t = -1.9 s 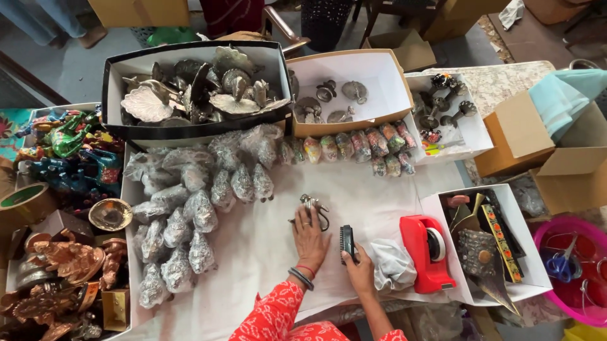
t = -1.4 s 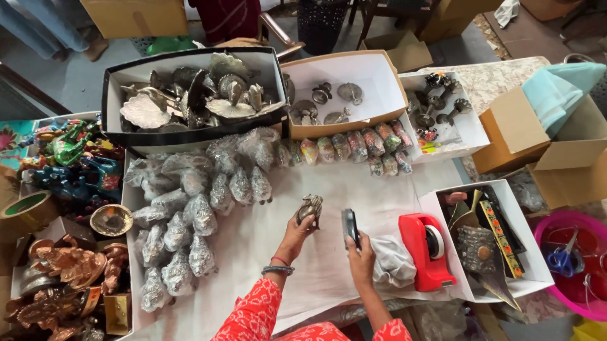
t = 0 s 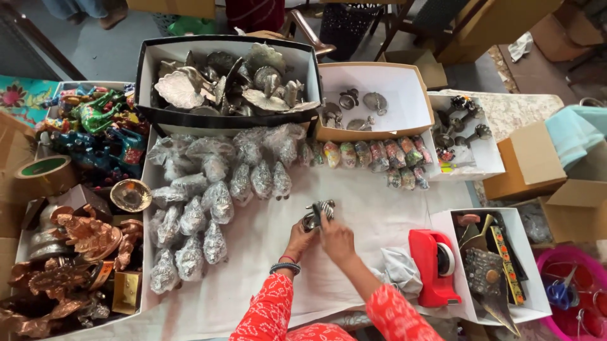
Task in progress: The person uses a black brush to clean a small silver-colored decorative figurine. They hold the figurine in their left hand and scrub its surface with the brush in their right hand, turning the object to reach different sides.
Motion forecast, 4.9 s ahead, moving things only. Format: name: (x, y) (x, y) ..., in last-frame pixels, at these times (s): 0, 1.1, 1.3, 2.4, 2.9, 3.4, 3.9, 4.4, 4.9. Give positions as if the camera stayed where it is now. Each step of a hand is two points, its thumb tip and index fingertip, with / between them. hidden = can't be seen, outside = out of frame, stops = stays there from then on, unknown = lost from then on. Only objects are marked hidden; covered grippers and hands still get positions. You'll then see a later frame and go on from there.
small silver figurine: (316, 217) (315, 218) (319, 216) (323, 215) (323, 214) (322, 215) (318, 216) (328, 217) (322, 228)
black brush: (318, 215) (323, 211) (328, 229) (345, 219) (337, 206) (337, 210) (329, 211) (349, 203) (339, 217)
right hand: (322, 229)/(324, 211) (324, 222)/(329, 205) (328, 242)/(335, 221) (342, 227)/(351, 211) (344, 217)/(345, 202) (339, 221)/(342, 206) (334, 226)/(336, 209) (349, 212)/(355, 198) (351, 224)/(341, 209)

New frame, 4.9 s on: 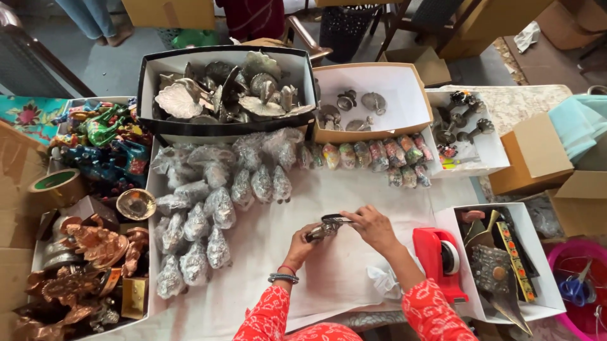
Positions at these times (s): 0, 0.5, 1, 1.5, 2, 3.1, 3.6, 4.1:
black brush: (338, 219) (337, 229) (329, 230) (330, 219) (330, 218) (340, 245) (345, 224) (346, 225)
right hand: (350, 225)/(339, 211) (350, 237)/(339, 224) (330, 245)/(335, 226) (329, 233)/(339, 214) (329, 232)/(335, 213) (337, 247)/(338, 239) (353, 230)/(346, 217) (351, 227)/(344, 218)

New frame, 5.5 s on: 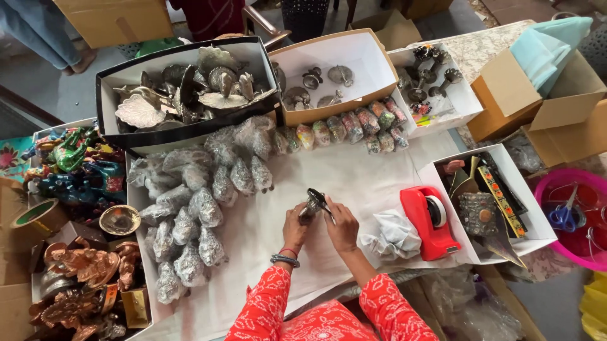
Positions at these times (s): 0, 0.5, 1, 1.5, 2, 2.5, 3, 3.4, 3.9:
small silver figurine: (310, 208) (309, 193) (312, 194) (306, 194) (302, 194) (304, 193) (303, 194) (302, 195) (306, 192)
black brush: (320, 202) (337, 190) (321, 180) (322, 190) (316, 195) (320, 184) (322, 203) (309, 192) (300, 208)
left hand: (310, 218)/(306, 203) (315, 203)/(313, 198) (315, 206)/(316, 201) stops
right hand: (325, 213)/(327, 195) (334, 199)/(343, 187) (325, 185)/(325, 186) (319, 196)/(328, 186) (316, 205)/(320, 187) (321, 186)/(326, 185) (325, 216)/(327, 197) (318, 202)/(310, 187) (315, 222)/(308, 204)

